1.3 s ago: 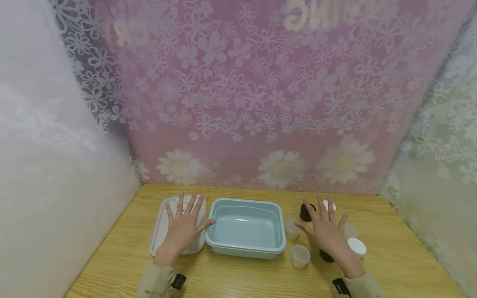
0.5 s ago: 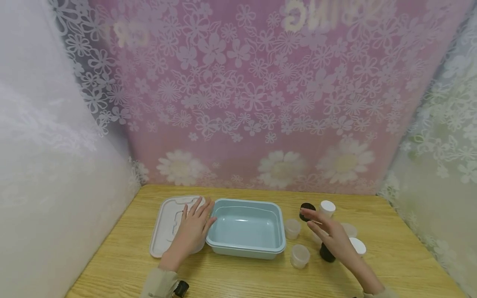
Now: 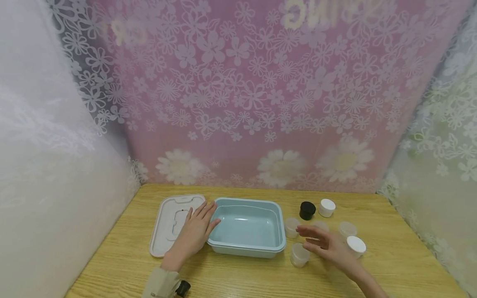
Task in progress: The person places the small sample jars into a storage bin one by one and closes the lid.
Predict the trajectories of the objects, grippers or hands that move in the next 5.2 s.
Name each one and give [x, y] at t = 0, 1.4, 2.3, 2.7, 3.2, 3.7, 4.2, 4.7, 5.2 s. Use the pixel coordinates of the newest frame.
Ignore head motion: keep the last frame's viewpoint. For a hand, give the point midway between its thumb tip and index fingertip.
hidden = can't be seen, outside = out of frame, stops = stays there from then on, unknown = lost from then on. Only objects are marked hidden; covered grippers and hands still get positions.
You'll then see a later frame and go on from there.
clear plastic sample jar: [300, 254] [303, 231] [256, 214] [235, 222] [226, 235] [223, 238] stops
right hand: [306, 234] [305, 226] [259, 211] [238, 220] [229, 233] [223, 233] [234, 215] [252, 209] [284, 205]

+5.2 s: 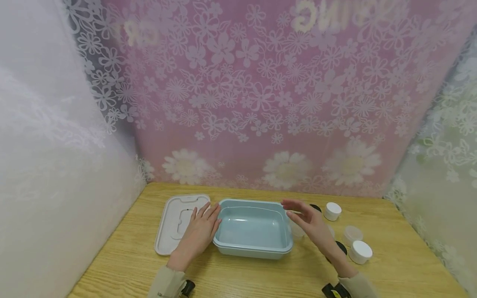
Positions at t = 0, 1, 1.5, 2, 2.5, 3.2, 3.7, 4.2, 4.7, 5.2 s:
black sample jar: [340, 249] [340, 249] [331, 253] [327, 254] [319, 237] [294, 221] [269, 218] [251, 229] [248, 234] [242, 239]
right hand: [291, 207] [338, 235] [334, 245] [329, 249] [321, 231] [298, 217] [273, 214] [254, 226] [252, 233] [244, 235]

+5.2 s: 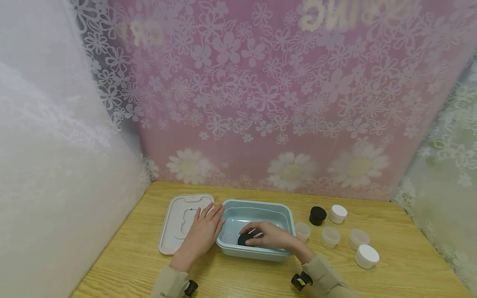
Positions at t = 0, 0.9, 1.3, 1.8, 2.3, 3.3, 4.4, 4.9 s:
white sample jar: [367, 257] [367, 257] [367, 257] [367, 257] [367, 257] [368, 256] [351, 245] [329, 232]
right hand: [248, 237] [265, 216] [285, 215] [318, 218] [357, 221] [373, 245] [352, 240] [330, 226]

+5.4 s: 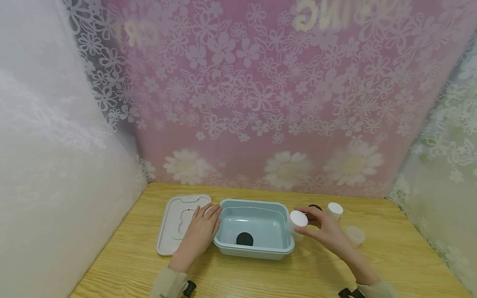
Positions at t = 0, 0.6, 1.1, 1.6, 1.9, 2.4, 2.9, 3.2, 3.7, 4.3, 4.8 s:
white sample jar: [297, 222] [273, 225] [265, 236] [261, 238] stops
right hand: [299, 218] [274, 223] [267, 235] [264, 239] [262, 240] [262, 230] [273, 216] [287, 214] [327, 212] [353, 223] [357, 230]

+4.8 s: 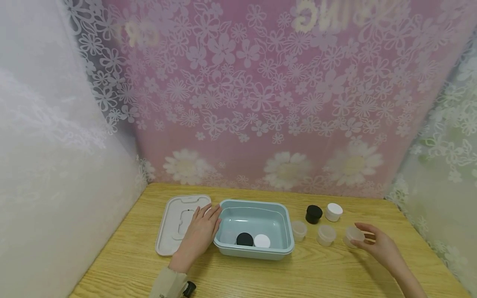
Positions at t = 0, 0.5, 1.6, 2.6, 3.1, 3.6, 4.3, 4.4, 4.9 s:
clear plastic sample jar: [354, 237] [353, 234] [312, 214] [280, 227] [279, 233] [277, 238] [276, 242] stops
right hand: [356, 230] [357, 226] [316, 211] [284, 223] [282, 233] [282, 239] [279, 244] [278, 244] [272, 231]

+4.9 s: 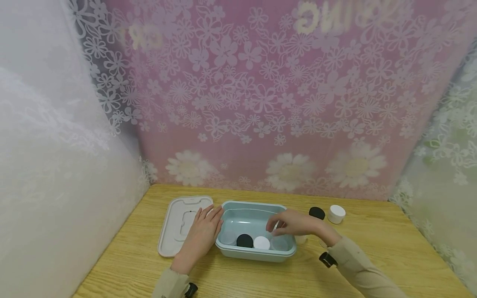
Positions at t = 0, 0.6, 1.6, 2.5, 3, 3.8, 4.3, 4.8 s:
clear plastic sample jar: [327, 240] [327, 240] [327, 240] [329, 234] [316, 219] [277, 211] [251, 212] [236, 220]
right hand: [274, 233] [291, 209] [334, 221] [332, 228] [319, 214] [280, 208] [254, 209] [239, 217]

